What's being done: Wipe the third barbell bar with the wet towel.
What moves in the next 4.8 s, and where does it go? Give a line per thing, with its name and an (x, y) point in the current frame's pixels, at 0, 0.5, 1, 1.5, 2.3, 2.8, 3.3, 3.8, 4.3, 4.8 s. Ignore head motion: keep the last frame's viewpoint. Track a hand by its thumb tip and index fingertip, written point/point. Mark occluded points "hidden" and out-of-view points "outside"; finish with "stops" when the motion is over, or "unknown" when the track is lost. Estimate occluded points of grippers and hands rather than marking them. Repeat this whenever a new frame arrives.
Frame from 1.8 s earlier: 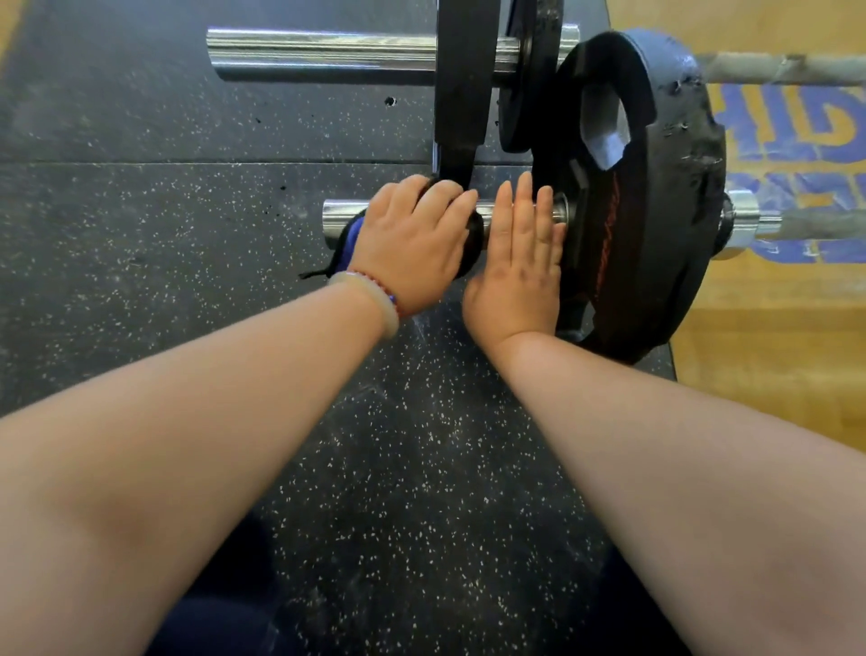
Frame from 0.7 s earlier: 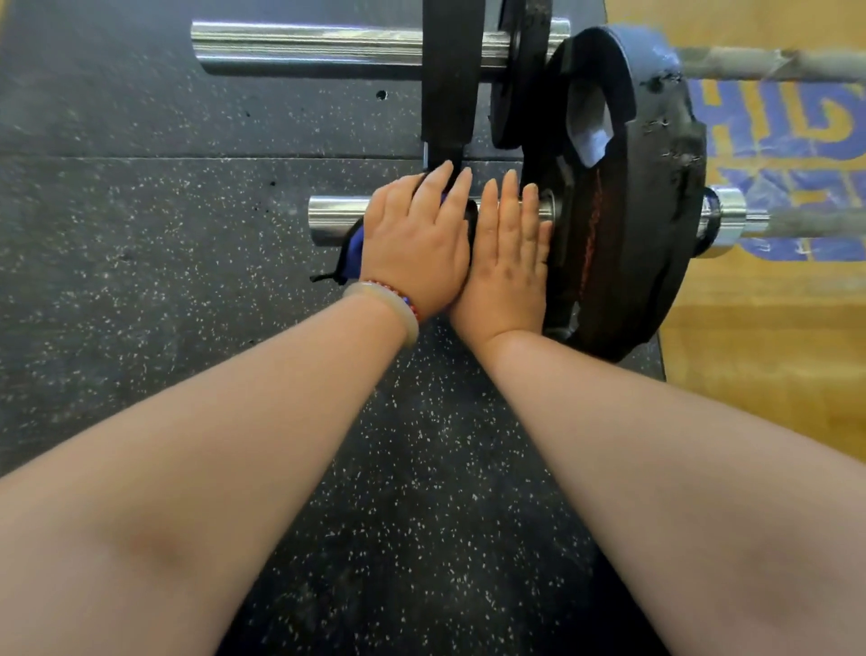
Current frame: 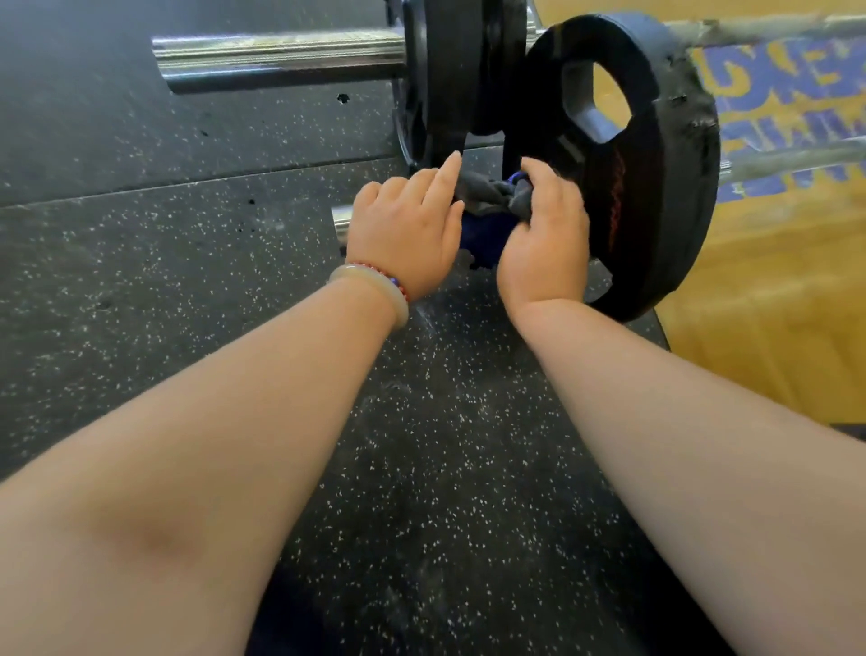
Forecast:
blue and gray towel: (490, 216) (483, 203) (509, 212) (483, 235) (470, 236) (480, 255) (474, 255) (480, 256) (473, 261) (457, 263)
left hand: (450, 204)/(442, 160) (439, 215)/(434, 168) (447, 211)/(433, 192) (466, 223)/(457, 173) (461, 219)/(457, 179) (456, 221)/(454, 176) (456, 222)/(454, 180) (457, 223)/(456, 179) (456, 221)/(456, 176) (414, 245)/(415, 182)
right hand: (531, 212)/(528, 160) (460, 230)/(457, 192) (475, 247)/(474, 184) (507, 217)/(514, 154) (480, 224)/(478, 166) (526, 218)/(535, 148) (503, 227)/(504, 158) (517, 218)/(512, 154) (501, 218)/(500, 154) (489, 233)/(466, 165)

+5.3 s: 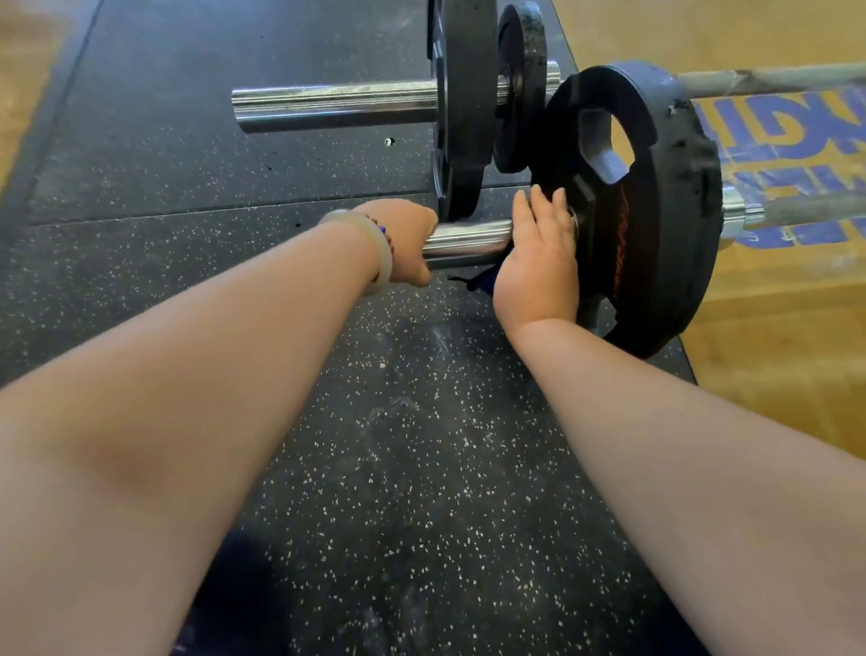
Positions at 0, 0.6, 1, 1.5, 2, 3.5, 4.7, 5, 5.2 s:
blue and gray towel: (487, 279) (462, 294) (478, 286) (451, 290) (464, 238) (501, 229) (419, 260) (422, 247) (425, 243)
left hand: (425, 271)/(417, 246) (421, 263)/(427, 240) (431, 265)/(429, 240) (436, 262)/(432, 228) (451, 272)/(448, 212) (507, 223)/(491, 182) (423, 254)/(407, 221) (433, 274)/(426, 222) (423, 268)/(421, 213)
right hand: (532, 248)/(527, 183) (497, 260)/(499, 202) (532, 243)/(536, 189) (468, 250)/(449, 222) (464, 245)/(474, 216) (514, 253)/(525, 203) (493, 251)/(515, 207) (491, 262)/(518, 198) (483, 273)/(506, 197)

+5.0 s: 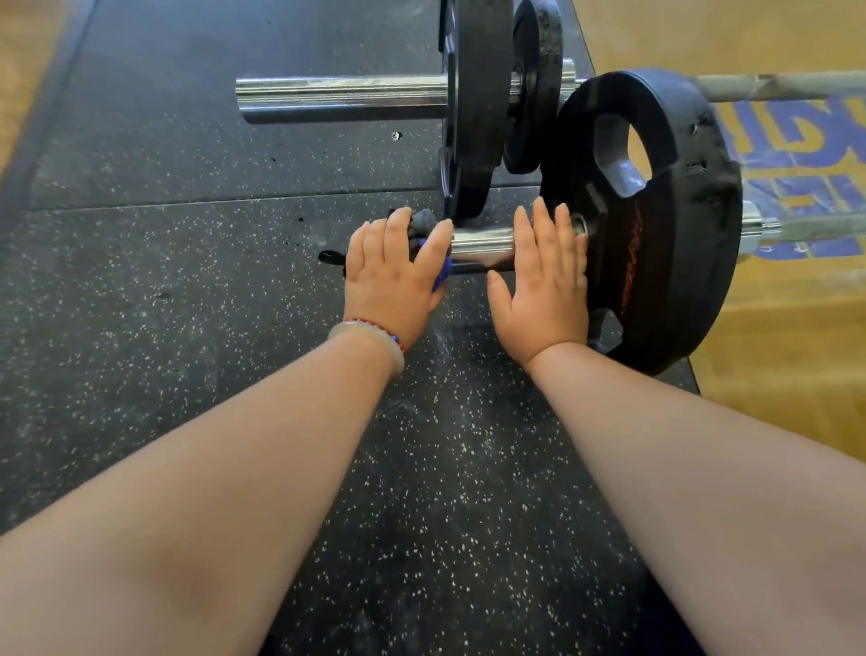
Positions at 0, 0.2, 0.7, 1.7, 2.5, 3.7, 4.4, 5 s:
blue and gray towel: (426, 250) (429, 246) (400, 257) (386, 259) (460, 255) (522, 231) (513, 238) outside
left hand: (436, 278)/(431, 225) (426, 271)/(426, 215) (408, 238)/(389, 211) (342, 225)/(363, 224) (450, 208)/(422, 223) (450, 246)/(442, 234) (451, 249)/(443, 217) outside
right hand: (496, 268)/(527, 204) (487, 279)/(514, 202) (448, 265)/(466, 199) (419, 233)/(431, 190) (503, 272)/(536, 203) (527, 245)/(538, 206) (526, 266)/(516, 217) outside

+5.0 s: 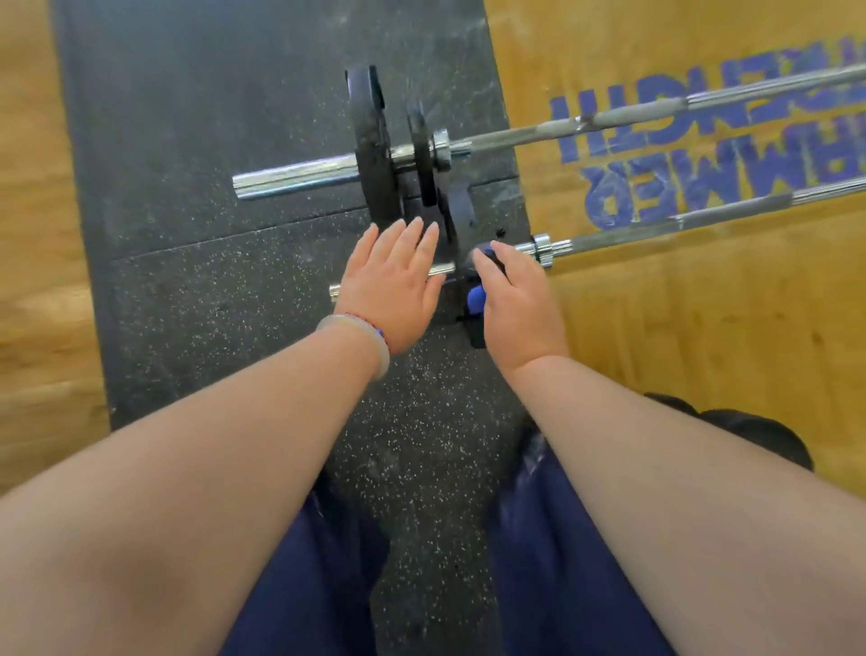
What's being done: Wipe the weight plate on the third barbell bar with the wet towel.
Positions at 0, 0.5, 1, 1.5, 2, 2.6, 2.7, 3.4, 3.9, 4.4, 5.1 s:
blue and gray towel: (479, 284) (652, 190) (702, 86) (716, 67) (714, 136) (667, 168) (665, 176) (686, 198) (649, 231) (640, 220) (683, 217)
left hand: (439, 268)/(430, 216) (633, 151)/(617, 82) (705, 30)/outside (728, 18)/outside (718, 120)/(683, 91) (663, 177)/(640, 151) (660, 179)/(642, 154) (647, 228)/(632, 198) (634, 228)/(617, 201) (600, 244)/(581, 220) (627, 246)/(616, 215)
right hand: (493, 292)/(482, 247) (670, 207)/(667, 139) (715, 126)/(718, 48) (735, 93)/(720, 33) (732, 161)/(721, 116) (668, 190)/(666, 157) (664, 194)/(663, 162) (693, 198)/(689, 167) (653, 229)/(648, 212) (647, 227)/(645, 217) (695, 224)/(684, 205)

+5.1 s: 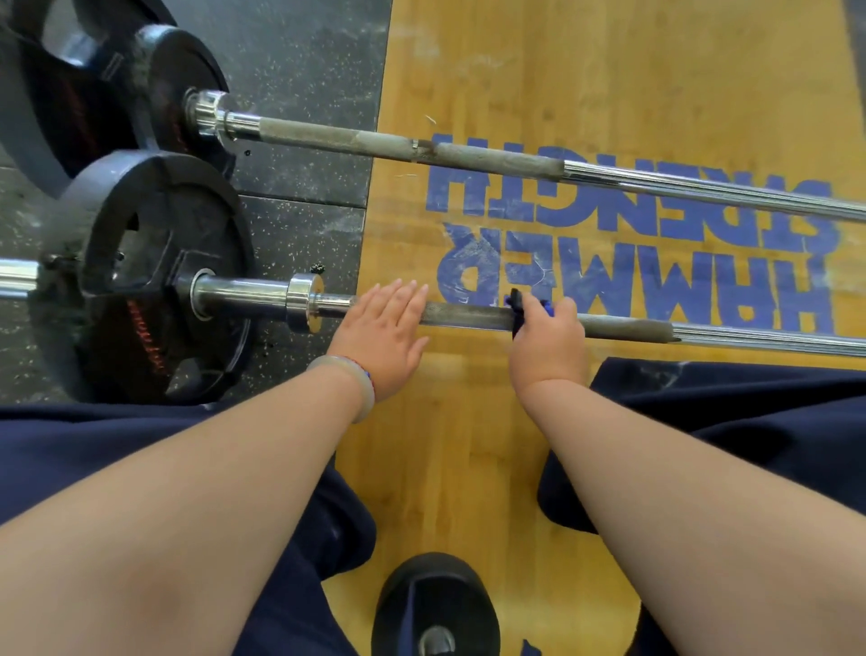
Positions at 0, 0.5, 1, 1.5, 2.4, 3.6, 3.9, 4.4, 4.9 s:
blue and gray towel: (524, 310) (448, 313) (525, 306) (473, 303) (470, 304) (495, 315) (501, 328) (472, 317) (471, 299)
left hand: (426, 328)/(424, 276) (432, 325)/(425, 271) (429, 322)/(425, 271) (431, 322)/(425, 270) (430, 320)/(426, 269) (430, 318)/(426, 269) (425, 319)/(427, 266) (411, 304)/(427, 260) (408, 318)/(416, 246)
right hand: (536, 325)/(529, 294) (462, 331)/(459, 293) (541, 319)/(525, 297) (490, 321)/(471, 295) (474, 326)/(468, 298) (509, 354)/(487, 294) (508, 368)/(488, 306) (489, 328)/(489, 260) (453, 313)/(454, 254)

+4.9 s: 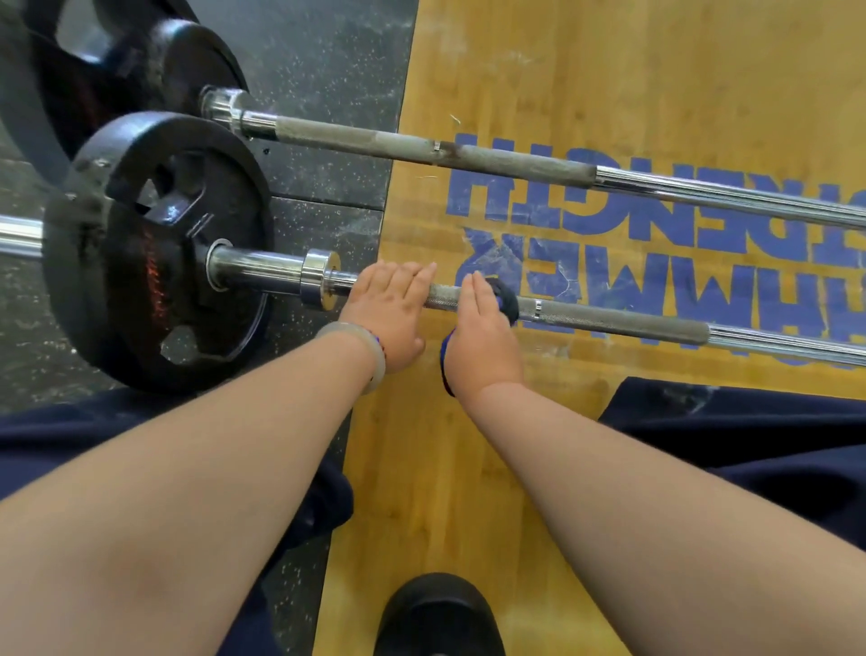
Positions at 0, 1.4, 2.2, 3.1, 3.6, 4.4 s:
blue and gray towel: (490, 314) (500, 343) (502, 356) (543, 301) (504, 292) (513, 302)
left hand: (423, 331)/(433, 255) (424, 328)/(437, 258) (438, 309)/(436, 258) (445, 295)/(435, 264) stops
right hand: (470, 328)/(474, 265) (534, 351)/(534, 274) (535, 366)/(531, 277) (518, 359)/(532, 280) (474, 331)/(489, 267) (510, 307)/(506, 293)

